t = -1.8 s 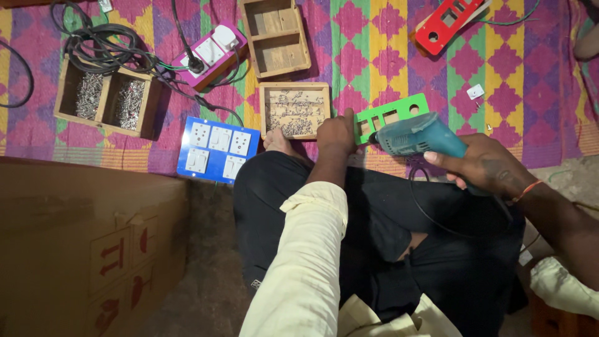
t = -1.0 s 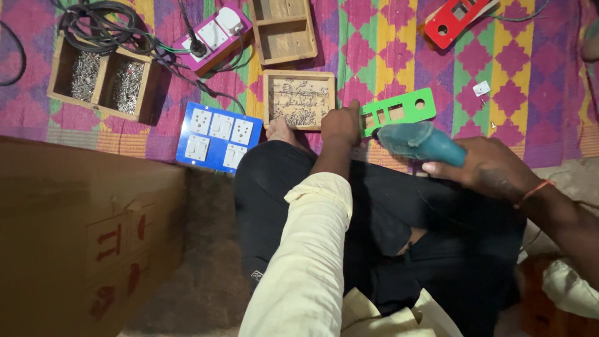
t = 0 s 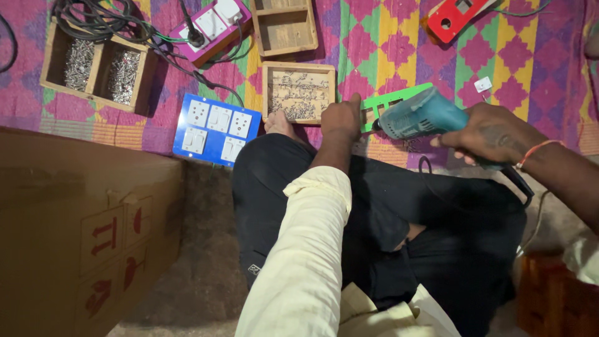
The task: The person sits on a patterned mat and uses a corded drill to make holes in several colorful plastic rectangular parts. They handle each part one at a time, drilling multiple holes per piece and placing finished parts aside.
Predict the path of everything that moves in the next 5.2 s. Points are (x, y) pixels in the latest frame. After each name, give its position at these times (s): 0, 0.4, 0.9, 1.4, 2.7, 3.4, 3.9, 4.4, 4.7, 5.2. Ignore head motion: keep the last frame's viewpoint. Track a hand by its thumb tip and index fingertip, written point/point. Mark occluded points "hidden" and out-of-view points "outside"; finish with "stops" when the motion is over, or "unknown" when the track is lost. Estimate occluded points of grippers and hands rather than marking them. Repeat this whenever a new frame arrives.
teal corded drill: (426, 114) (426, 118) (431, 117) (447, 123) (499, 148) (430, 104) (426, 100) (426, 99) (424, 84) (419, 84)
left hand: (357, 113)/(354, 106) (361, 112)/(355, 105) (359, 113)/(355, 105) (359, 113)/(354, 106) (391, 131)/(397, 124) (358, 127)/(350, 108) (352, 116)/(350, 110) (351, 111)/(351, 109) stops
right hand: (435, 143)/(464, 156) (436, 145)/(464, 162) (440, 146)/(463, 159) (453, 151)/(474, 159) (499, 178)/(499, 182) (433, 132)/(442, 141) (427, 126)/(437, 136) (428, 127)/(439, 137) (426, 113)/(445, 125) (420, 112)/(441, 124)

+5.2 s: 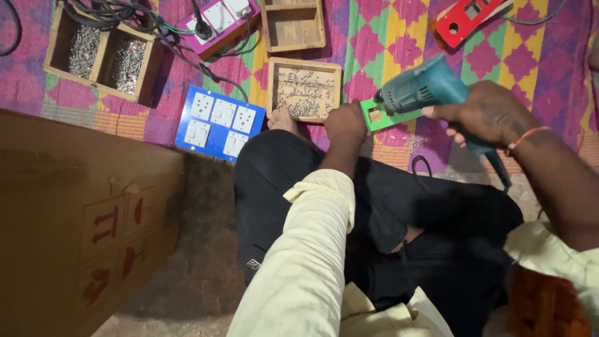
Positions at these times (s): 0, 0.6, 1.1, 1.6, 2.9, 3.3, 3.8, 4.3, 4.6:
teal corded drill: (427, 87) (512, 178) (516, 194) (510, 190) (505, 188) (508, 190) (515, 194) (503, 191) (503, 189)
green-topped switch box: (389, 111) (402, 105) (401, 106) (397, 107) (395, 113) (396, 119) (474, 98) (558, 106) (557, 98)
left hand: (357, 109)/(356, 108) (375, 111)/(368, 95) (381, 110)/(376, 98) (378, 107)/(370, 102) (379, 132)/(371, 107) (382, 127)/(386, 105) (446, 96)/(479, 88) (551, 77)/(588, 59) (537, 65)/(576, 47)
right hand: (426, 115)/(447, 128) (511, 212)/(508, 212) (517, 224)/(506, 218) (520, 218)/(498, 211) (518, 213)/(492, 210) (517, 215)/(493, 211) (521, 219)/(498, 215) (513, 215)/(489, 212) (512, 214)/(488, 212)

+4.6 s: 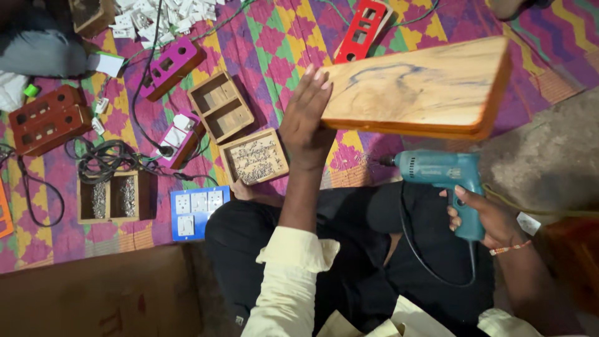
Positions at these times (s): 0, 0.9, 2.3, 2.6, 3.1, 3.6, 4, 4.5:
teal corded drill: (442, 169) (439, 170) (475, 173) (461, 173) (448, 166) (436, 157) (427, 126) (410, 129)
green-topped switch box: (409, 90) (315, 107) (277, 46) stops
red-topped switch box: hidden hidden outside outside (356, 101) (339, 126) (345, 141) (343, 141)
left hand: (330, 97)/(329, 83) (325, 122)/(322, 122) outside outside (333, 144)/(341, 124) (333, 154)/(315, 120) (329, 160)/(326, 131) (327, 156)/(326, 129)
right hand: (458, 190)/(444, 195) (456, 189)/(442, 195) (470, 188)/(465, 205) (461, 187)/(454, 202) (455, 186)/(447, 190) (440, 180)/(438, 183) (429, 149)/(436, 152) (417, 150)/(427, 157)

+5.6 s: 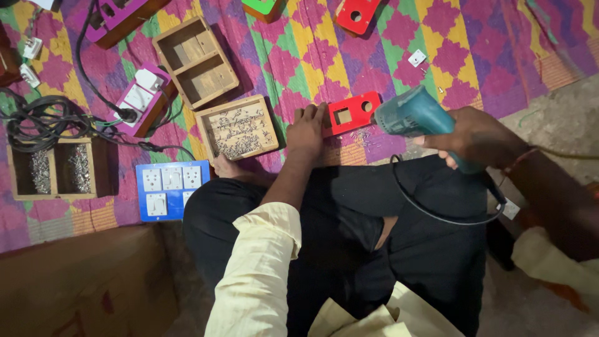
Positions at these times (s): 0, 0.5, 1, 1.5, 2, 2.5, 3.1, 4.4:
teal corded drill: (416, 114) (409, 109) (420, 95) (415, 97) (421, 90) (423, 90) (420, 93) (416, 101)
right hand: (421, 144)/(440, 151) (418, 137)/(442, 146) (423, 124)/(441, 135) (413, 120)/(445, 138) (421, 114)/(438, 127) (428, 118)/(449, 129) (430, 123)/(450, 129) (429, 131)/(451, 136)

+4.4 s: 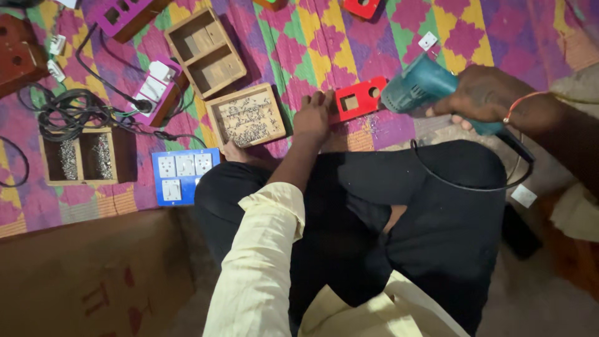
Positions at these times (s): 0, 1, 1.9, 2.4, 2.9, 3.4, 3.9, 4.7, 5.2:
teal corded drill: (421, 84) (432, 89) (434, 90) (435, 89) (462, 95) (491, 135) (473, 122) (420, 72) (419, 70)
left hand: (325, 115)/(332, 86) (326, 115)/(331, 89) (324, 113)/(331, 87) (323, 113)/(329, 87) (343, 125)/(336, 84) (380, 100)/(377, 96) (371, 135)/(379, 117) (339, 109)/(342, 85) (338, 107)/(341, 85)
right hand: (434, 115)/(457, 120) (440, 119)/(460, 128) (439, 120)/(462, 129) (442, 114)/(453, 125) (470, 132)/(477, 136) (489, 165)/(481, 159) (471, 153)/(467, 149) (425, 98)/(435, 109) (424, 96)/(435, 106)

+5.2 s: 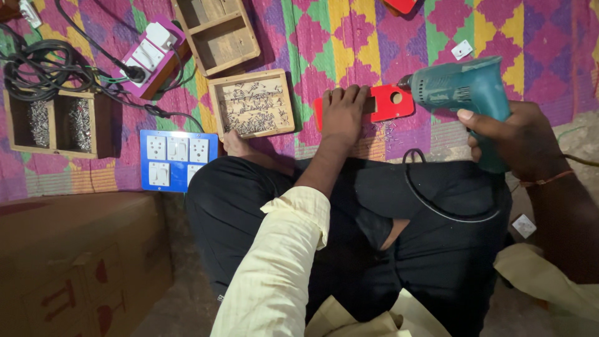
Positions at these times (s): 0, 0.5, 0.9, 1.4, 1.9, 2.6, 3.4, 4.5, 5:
teal corded drill: (463, 87) (462, 86) (461, 86) (453, 59) (433, 51) (455, 54) (481, 61) (393, 134) (387, 134)
left hand: (357, 109)/(365, 85) (356, 110)/(364, 85) (356, 112)/(364, 85) (358, 107)/(365, 85) (359, 107)/(365, 83) (358, 109)/(366, 83) (358, 108)/(367, 83) (325, 118)/(320, 97) (327, 113)/(319, 98)
right hand: (464, 118)/(471, 129) (464, 117)/(470, 128) (466, 118)/(470, 131) (459, 92)/(475, 109) (436, 84)/(463, 97) (448, 86)/(457, 100) (485, 95)/(502, 111) (399, 168)/(410, 177) (395, 166)/(404, 176)

